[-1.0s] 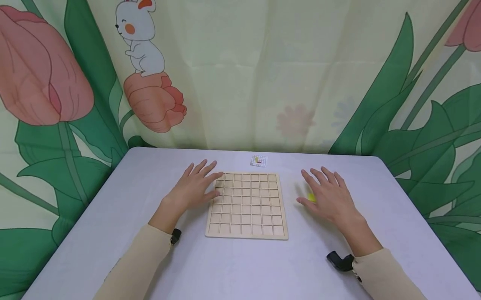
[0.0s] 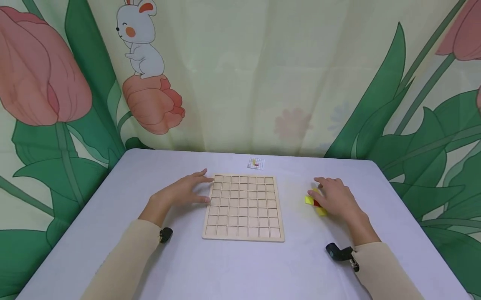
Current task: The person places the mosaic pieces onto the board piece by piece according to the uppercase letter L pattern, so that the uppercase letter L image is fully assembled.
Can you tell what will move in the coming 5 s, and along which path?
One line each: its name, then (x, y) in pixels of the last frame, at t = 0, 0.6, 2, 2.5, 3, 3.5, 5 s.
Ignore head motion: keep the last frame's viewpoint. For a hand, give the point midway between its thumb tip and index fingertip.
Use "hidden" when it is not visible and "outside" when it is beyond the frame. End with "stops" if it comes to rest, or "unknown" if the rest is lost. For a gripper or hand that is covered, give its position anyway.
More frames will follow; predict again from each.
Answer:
yellow square tile: (316, 191) (314, 191) (299, 183) (280, 177) (260, 175) (245, 177) (235, 184)
left hand: (214, 191) (211, 199) (214, 203) stops
right hand: (316, 187) (315, 191) (302, 181) (283, 176) (261, 174) (246, 176) (239, 182)

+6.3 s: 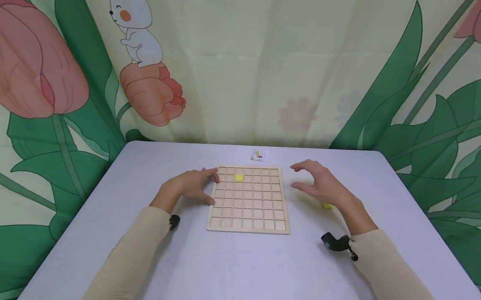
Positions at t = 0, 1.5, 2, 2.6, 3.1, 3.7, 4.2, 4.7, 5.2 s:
yellow square tile: (314, 193) (314, 193) (314, 192) (311, 185) (298, 176) (277, 175) (267, 178) (256, 177) (243, 180)
right hand: (295, 177) (319, 194) (317, 196) (316, 188) (301, 178) (279, 176) (268, 179) (256, 178) (244, 182)

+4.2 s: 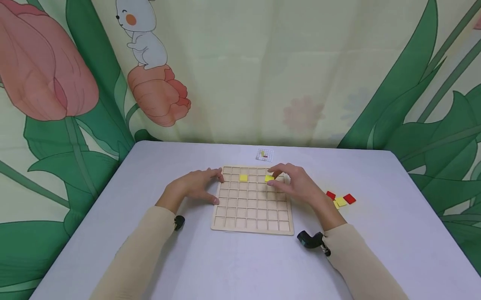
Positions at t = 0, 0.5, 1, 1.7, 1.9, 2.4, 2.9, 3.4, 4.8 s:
yellow square tile: (269, 178) (258, 178) (245, 180) (244, 184) stops
right hand: (271, 179) (259, 179) (247, 182) (245, 186) (244, 185) (248, 186) (261, 184) (285, 190) (332, 204)

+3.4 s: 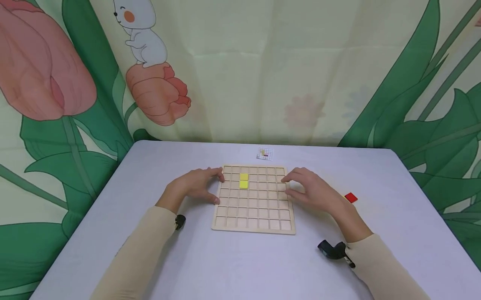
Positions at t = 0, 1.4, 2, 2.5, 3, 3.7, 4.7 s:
yellow square tile: (343, 200) (343, 200) (343, 200) (343, 200) (343, 202) (332, 195) (296, 177)
right hand: (287, 188) (334, 201) (347, 205) (347, 206) (348, 207) (339, 199) (302, 181)

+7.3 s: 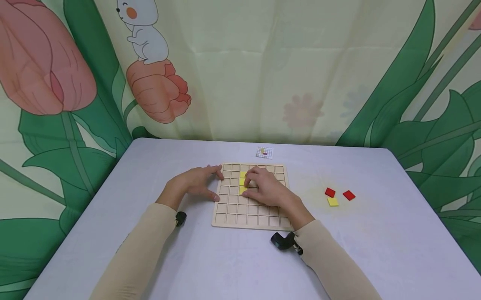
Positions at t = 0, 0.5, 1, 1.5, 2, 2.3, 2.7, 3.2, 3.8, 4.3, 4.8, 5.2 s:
yellow square tile: (333, 202) (333, 202) (333, 202) (333, 202) (333, 202) (333, 202) (333, 202) (333, 202) (333, 202) (333, 200) (329, 197) (318, 194)
right hand: (247, 192) (247, 189) (250, 190) (264, 192) (282, 189) (294, 191) (311, 194) (325, 195) (338, 201) (336, 201) (331, 199) (321, 194)

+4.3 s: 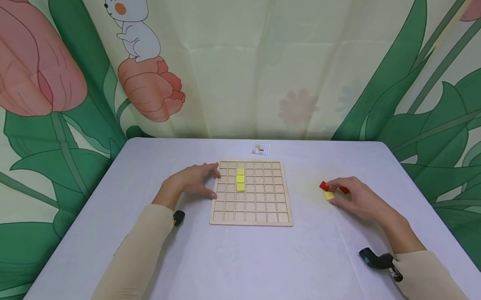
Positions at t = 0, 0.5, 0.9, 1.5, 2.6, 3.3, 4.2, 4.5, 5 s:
yellow square tile: (329, 195) (325, 192) (315, 189) (301, 184) (278, 177) (263, 176) (242, 176) (238, 180) (238, 188)
right hand: (333, 196) (328, 193) (317, 189) (304, 184) (280, 178) (265, 176) (244, 177) (240, 179) (238, 186)

